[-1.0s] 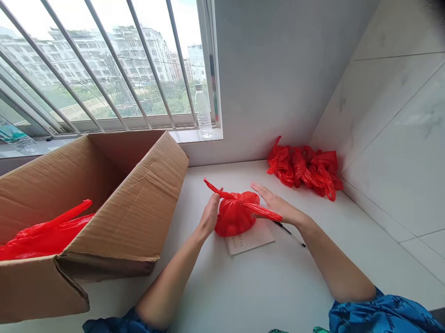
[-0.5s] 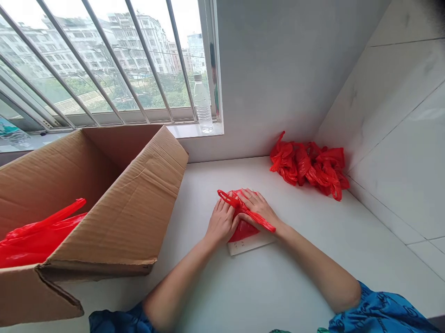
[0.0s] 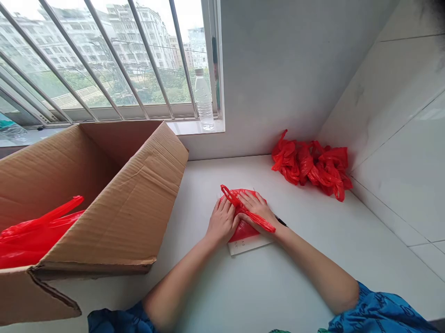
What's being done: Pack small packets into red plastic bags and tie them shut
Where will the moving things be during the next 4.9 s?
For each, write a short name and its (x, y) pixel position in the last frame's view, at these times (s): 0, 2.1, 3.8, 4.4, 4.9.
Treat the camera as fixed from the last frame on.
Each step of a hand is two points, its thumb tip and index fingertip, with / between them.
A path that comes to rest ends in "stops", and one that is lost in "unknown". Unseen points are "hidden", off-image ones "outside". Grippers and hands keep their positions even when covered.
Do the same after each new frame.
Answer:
red plastic bag: (241, 217) (83, 167) (107, 180) stops
red plastic bag: hidden hidden (287, 159) (272, 175) (246, 225)
left hand: (239, 214)/(239, 204) (64, 126)/(77, 142) (199, 305)/(215, 301) (208, 241)/(215, 240) (221, 218)/(224, 213)
right hand: (239, 214)/(237, 196) (243, 264)/(247, 274) (279, 155)/(282, 150) (284, 162)/(276, 161) (270, 208)/(272, 215)

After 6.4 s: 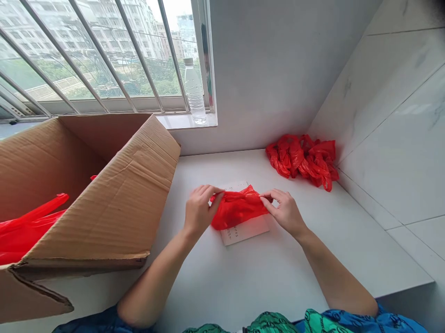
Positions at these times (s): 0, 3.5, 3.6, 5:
red plastic bag: (238, 208) (241, 208) (241, 210) (240, 218)
small red and gold snack packet: hidden (227, 217) (227, 218) (228, 205)
left hand: (221, 195)/(223, 197) (227, 223)/(222, 222) (228, 215)/(227, 212) (228, 203)/(225, 207)

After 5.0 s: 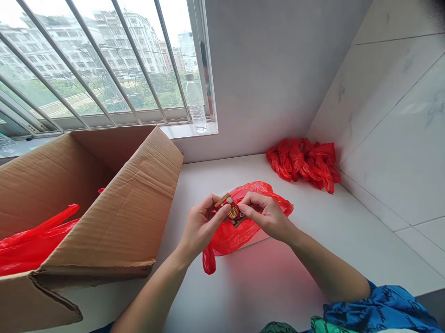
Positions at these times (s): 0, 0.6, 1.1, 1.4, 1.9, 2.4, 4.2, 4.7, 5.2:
small red and gold snack packet: (232, 209) (231, 202) (234, 207) (235, 208) (236, 213) (236, 214) (235, 226) stops
left hand: (231, 207)/(229, 212) (232, 213)/(231, 200) (226, 207)/(227, 193) (225, 207)/(227, 193) (228, 210)/(231, 195) (228, 209)/(232, 197) (219, 240)/(223, 215) (224, 235)/(222, 211) (225, 232)/(224, 211)
right hand: (241, 206)/(241, 215) (249, 192)/(243, 205) (243, 201)/(248, 211) (243, 201)/(248, 211) (240, 204)/(246, 212) (238, 204)/(248, 214) (276, 224)/(263, 215) unknown

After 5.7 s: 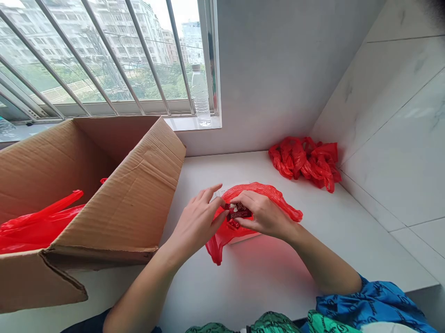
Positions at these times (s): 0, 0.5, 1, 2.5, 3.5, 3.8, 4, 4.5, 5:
red plastic bag: (247, 213) (247, 213) (247, 213) (249, 211) (246, 210) (254, 209) (252, 207) (251, 207) (257, 210)
left hand: (224, 210)/(224, 212) (226, 213)/(225, 213) (229, 210)/(226, 209) (227, 216)/(229, 205) (218, 211)/(226, 198) (216, 220)/(226, 209) (224, 238)/(237, 231) (231, 231)/(241, 227) (236, 269)/(242, 242)
right hand: (238, 218)/(230, 210) (238, 216)/(237, 217) (241, 201)/(243, 219) (255, 208)/(245, 206) (277, 215)/(263, 207) (301, 216)/(296, 215) (263, 220)/(258, 225) (248, 202)/(250, 206) (282, 196)/(285, 197)

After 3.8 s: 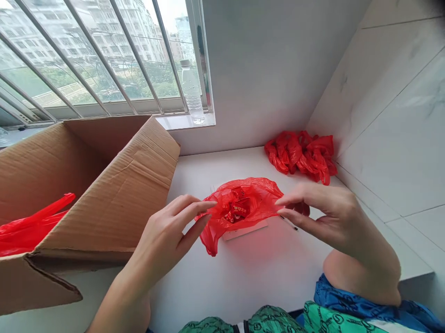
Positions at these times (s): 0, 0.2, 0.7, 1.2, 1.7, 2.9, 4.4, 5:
red plastic bag: (242, 206) (241, 204) (242, 204) (249, 207) (248, 204) (232, 194) (226, 199) (231, 217)
left hand: (205, 218)/(215, 208) (212, 236)/(226, 229) (221, 230)/(231, 225) (227, 266)/(233, 239) (211, 247)/(221, 239) (234, 182)/(216, 146) (199, 163)/(206, 161) (232, 212)/(232, 204)
right hand: (287, 213)/(283, 211) (253, 217)/(249, 222) (240, 199)/(243, 203) (274, 192)/(277, 193) (297, 204)/(301, 196) (237, 153)/(224, 160) (269, 214)/(267, 213) (243, 215)/(232, 191)

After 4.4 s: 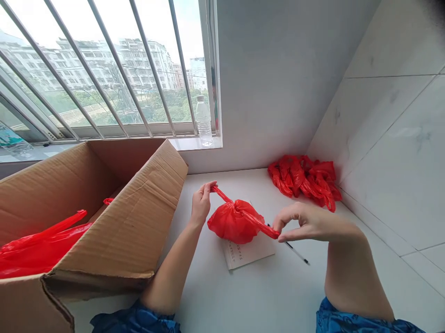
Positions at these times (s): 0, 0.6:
red plastic bag: (236, 222) (239, 242)
left hand: (210, 184)/(215, 182) (241, 236)/(240, 228)
right hand: (281, 241)/(278, 240) (251, 240)/(241, 213)

